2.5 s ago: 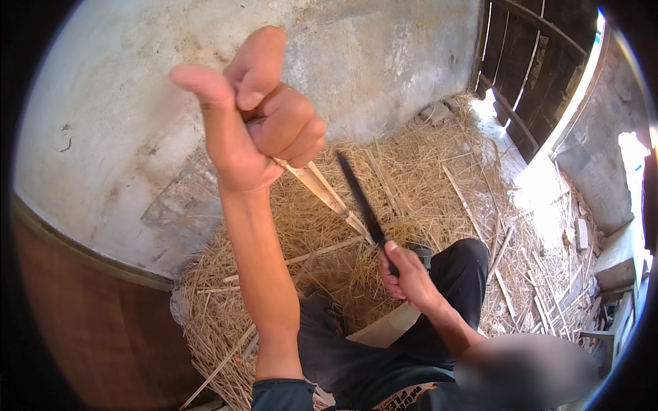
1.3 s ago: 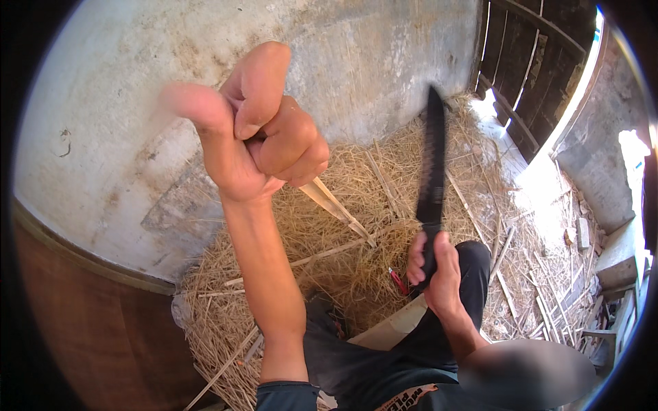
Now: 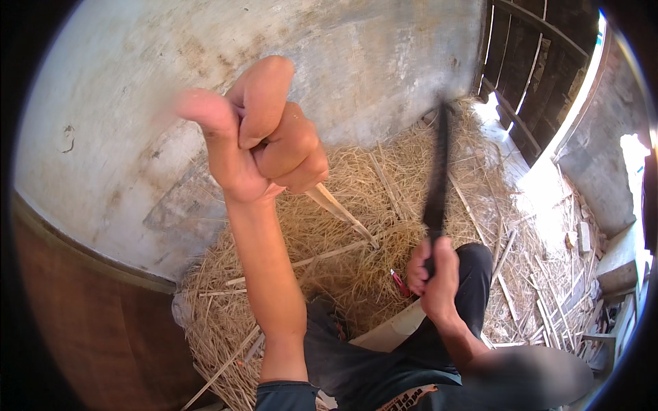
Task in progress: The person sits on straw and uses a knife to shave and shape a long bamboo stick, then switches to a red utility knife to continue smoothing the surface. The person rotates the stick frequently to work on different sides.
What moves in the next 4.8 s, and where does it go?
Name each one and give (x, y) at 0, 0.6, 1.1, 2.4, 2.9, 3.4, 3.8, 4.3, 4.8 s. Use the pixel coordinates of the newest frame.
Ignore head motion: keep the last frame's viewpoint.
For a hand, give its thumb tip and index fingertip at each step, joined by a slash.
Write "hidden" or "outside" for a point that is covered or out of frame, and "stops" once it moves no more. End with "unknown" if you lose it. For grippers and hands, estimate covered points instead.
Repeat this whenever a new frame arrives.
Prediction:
long bamboo stick: (332, 204) (342, 209) (348, 200) (311, 168) (282, 207) (332, 158) (430, 104) (481, 115) (256, 222)
large black knife: (438, 187) (440, 198) (442, 206) (410, 223) (397, 228) (389, 135) (474, 94) (546, 104) (441, 201)
left hand: (160, 102)/(245, 143) (178, 100)/(271, 145) (197, 81)/(287, 131) (211, 119)/(228, 57) (197, 190)/(244, 182) (288, 124)/(346, 108) (379, 295)/(377, 289) (354, 234)/(353, 198) (143, 260)/(145, 235)
right hand: (444, 237)/(424, 256) (419, 256)/(408, 266) (424, 248)/(406, 269) (413, 255)/(406, 271) (402, 259)/(390, 272) (344, 207)/(365, 208) (418, 123)/(435, 137) (535, 99)/(520, 93) (417, 212)/(419, 216)

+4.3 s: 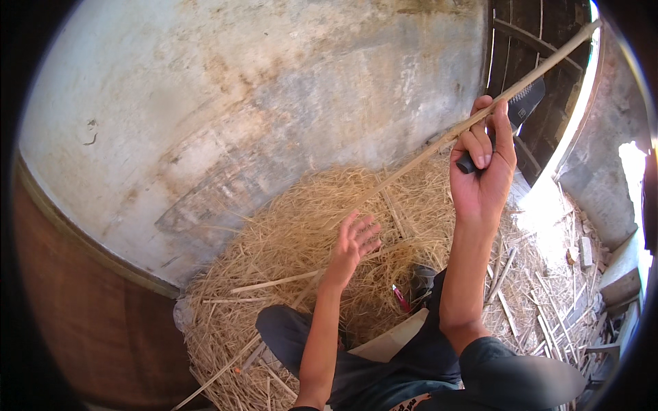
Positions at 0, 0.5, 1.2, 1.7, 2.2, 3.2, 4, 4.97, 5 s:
long bamboo stick: (460, 128) (270, 218) (274, 192) (276, 188) (301, 198) (293, 205) (300, 227) (290, 213) (290, 214)
large black knife: (516, 113) (436, 213) (381, 255) (357, 260) (357, 256) (346, 274) (379, 238) (360, 255) (369, 246)
left hand: (355, 239)/(355, 210) (166, 240)/(170, 220) (278, 183)/(286, 177) (191, 74)/(229, 54) (250, 80)/(263, 75) (238, 106)/(267, 111) (240, 121)/(270, 123) (229, 122)/(262, 139) (228, 122)/(261, 140)
right hand: (506, 110)/(492, 107) (414, 223)/(416, 227) (376, 291)/(382, 289) (370, 291)/(367, 300) (366, 286)/(363, 295) (361, 299)/(361, 308) (378, 278)/(373, 290) (370, 288)/(366, 303) (374, 285)/(369, 300)

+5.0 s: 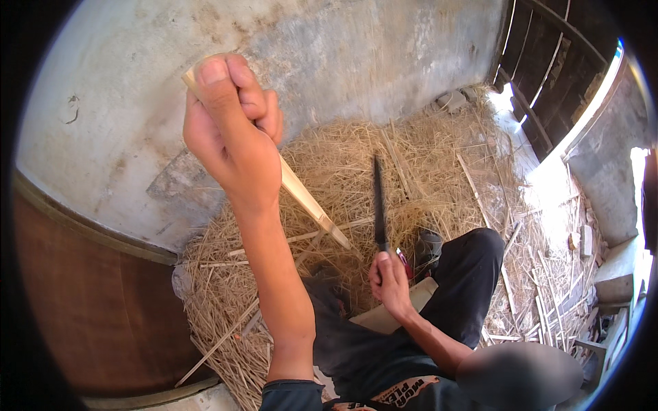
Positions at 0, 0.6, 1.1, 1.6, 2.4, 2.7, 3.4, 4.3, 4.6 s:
long bamboo stick: (294, 186) (284, 194) (279, 190) (278, 195) (288, 193) (280, 193) (269, 197) stops
large black knife: (379, 211) (393, 207) (414, 197) (402, 195) (324, 212) (371, 259) (350, 228) (395, 205) (343, 239)
left hand: (204, 62)/(253, 83) (182, 71)/(222, 97) (156, 97)/(197, 128) (140, 124)/(202, 143) (153, 115)/(219, 140) (144, 117)/(206, 140) (140, 116)/(194, 139) (152, 89)/(191, 124) (166, 78)/(198, 121)
right hand: (383, 255)/(377, 271) (385, 252)/(379, 267) (406, 242)/(395, 257) (396, 245)/(384, 261) (346, 257)/(346, 263) (376, 279)/(378, 288) (366, 254)/(367, 268) (390, 243)/(379, 260) (355, 266)/(353, 283)

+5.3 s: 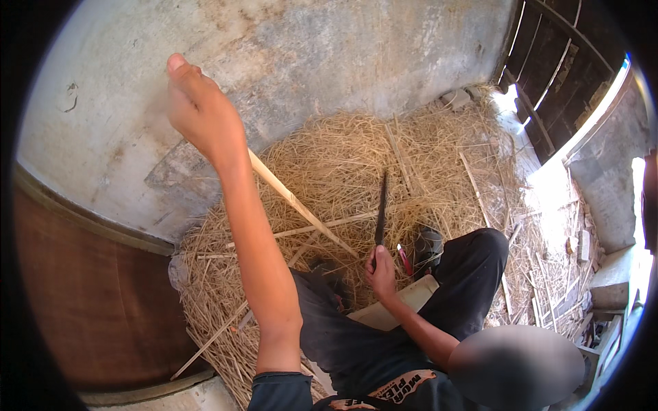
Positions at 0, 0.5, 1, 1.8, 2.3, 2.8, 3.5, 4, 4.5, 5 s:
long bamboo stick: (280, 188) (269, 171) (297, 168) (297, 176) (279, 197) (272, 202) (262, 219) (272, 215) (284, 210) (275, 227)
large black knife: (380, 218) (342, 240) (357, 237) (359, 268) (349, 245) (361, 228) (379, 197) (384, 205) (366, 227) (351, 244)
left hand: (174, 58)/(206, 92) (167, 69)/(214, 79) (274, 104)/(277, 117) (247, 114)/(269, 145) (218, 151)/(243, 170) (226, 160)/(242, 174) (229, 185)/(236, 198) (239, 171)/(249, 187) (256, 165)/(263, 179) (243, 197)/(246, 206)
right hand: (378, 248)/(370, 264) (355, 265)/(352, 280) (367, 258)/(362, 272) (366, 270)/(366, 277) (370, 256)/(370, 269) (362, 278)/(366, 282) (393, 228)/(380, 251) (385, 246)/(372, 260) (370, 274)/(371, 283) (364, 263)/(367, 279)

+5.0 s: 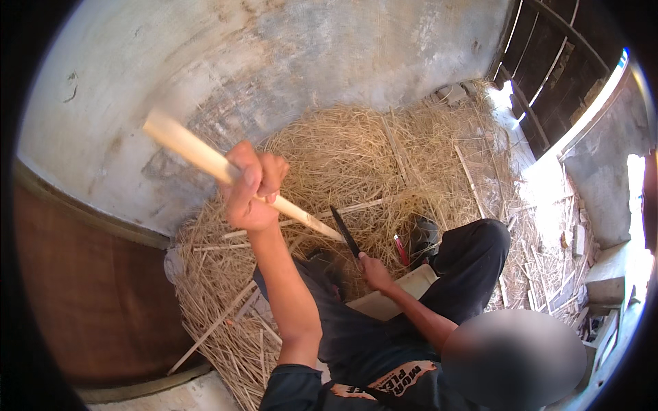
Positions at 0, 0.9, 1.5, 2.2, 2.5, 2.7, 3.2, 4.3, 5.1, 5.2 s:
long bamboo stick: (278, 202) (267, 209) (270, 204) (252, 179) (243, 192) (242, 197) (188, 204) (283, 220) (122, 135) (181, 76)
large black knife: (347, 234) (361, 213) (375, 185) (370, 235) stops
red utility knife: (401, 250) (401, 250) (401, 246) (401, 243) (397, 248) (393, 232) (411, 206) (435, 129) (419, 144) (422, 134)
left hand: (247, 172)/(249, 184) (245, 189)/(242, 197) (242, 188)/(233, 193) (213, 181)/(231, 139) (258, 193)/(242, 173) (254, 197)/(244, 182) (85, 235)/(73, 223) (155, 306)/(149, 288) (101, 72)/(97, 52) (194, 104)/(194, 80)
right hand: (360, 252)/(363, 268) (375, 236)/(373, 255) (379, 214)/(373, 231) (399, 247)/(407, 245) (396, 249)/(403, 246) (389, 240)/(402, 230) (414, 208)/(422, 167) (415, 144)/(428, 131) (413, 141)/(414, 145) (424, 128)/(420, 138)

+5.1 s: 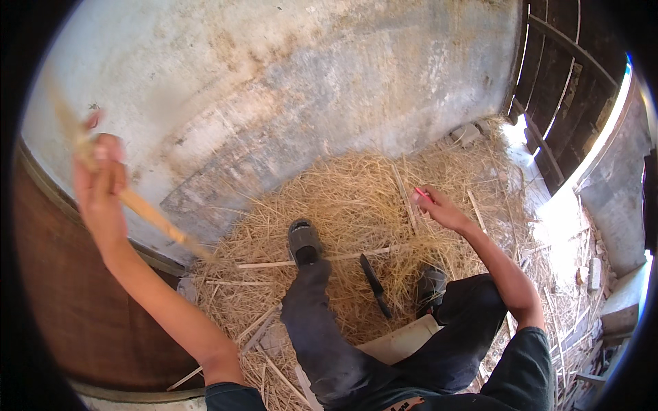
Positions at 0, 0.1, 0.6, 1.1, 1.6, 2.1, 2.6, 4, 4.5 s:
long bamboo stick: (129, 197) (176, 148) (356, 209) (389, 208) (385, 207) (377, 216) (378, 233) (379, 218) (391, 251)
red utility knife: (423, 195) (425, 186) (412, 257) (379, 276) (378, 270) (372, 271) (422, 220) (381, 268) (446, 181)
left hand: (105, 141)/(101, 117) (187, 177)/(189, 150) (343, 289)/(348, 275) (367, 289)/(363, 288) (360, 285)/(358, 284) (354, 293)/(349, 294) (358, 306)/(353, 309) (354, 294)/(355, 305) (354, 330)/(354, 340)
right hand: (414, 196)/(417, 198) (424, 182)/(422, 191) (404, 269)/(405, 248) (381, 288)/(382, 265) (378, 278)/(379, 258) (374, 277)/(375, 258) (407, 220)/(414, 207) (379, 279)/(384, 257) (435, 182)/(443, 177)

